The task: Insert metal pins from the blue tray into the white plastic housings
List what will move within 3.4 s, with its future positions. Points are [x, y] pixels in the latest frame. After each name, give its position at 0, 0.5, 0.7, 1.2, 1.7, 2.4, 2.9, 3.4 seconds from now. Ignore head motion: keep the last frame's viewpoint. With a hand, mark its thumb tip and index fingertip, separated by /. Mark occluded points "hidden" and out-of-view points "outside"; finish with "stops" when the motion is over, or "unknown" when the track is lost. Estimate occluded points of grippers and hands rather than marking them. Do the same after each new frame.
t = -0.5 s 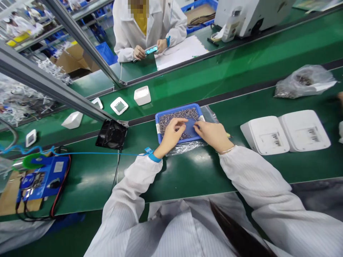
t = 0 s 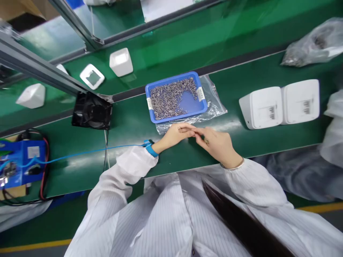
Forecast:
white plastic housing: [262, 108] [262, 108] [262, 108] [262, 106] [208, 141] stops
small yellow-handled tool: [217, 125] [208, 143] [209, 143] [260, 126] [210, 157] [204, 149] [203, 149] hidden
left hand: [197, 134]/[197, 131] [199, 136]/[197, 134] [200, 135]/[197, 133] [202, 146]/[206, 139] [203, 160]/[206, 130] [201, 161]/[205, 133] [201, 161]/[205, 132] [201, 160]/[205, 130]
right hand: [197, 134]/[195, 130] [198, 136]/[197, 133] [200, 135]/[198, 131] [246, 120]/[250, 117] [199, 155]/[197, 152] [195, 142]/[198, 144] stops

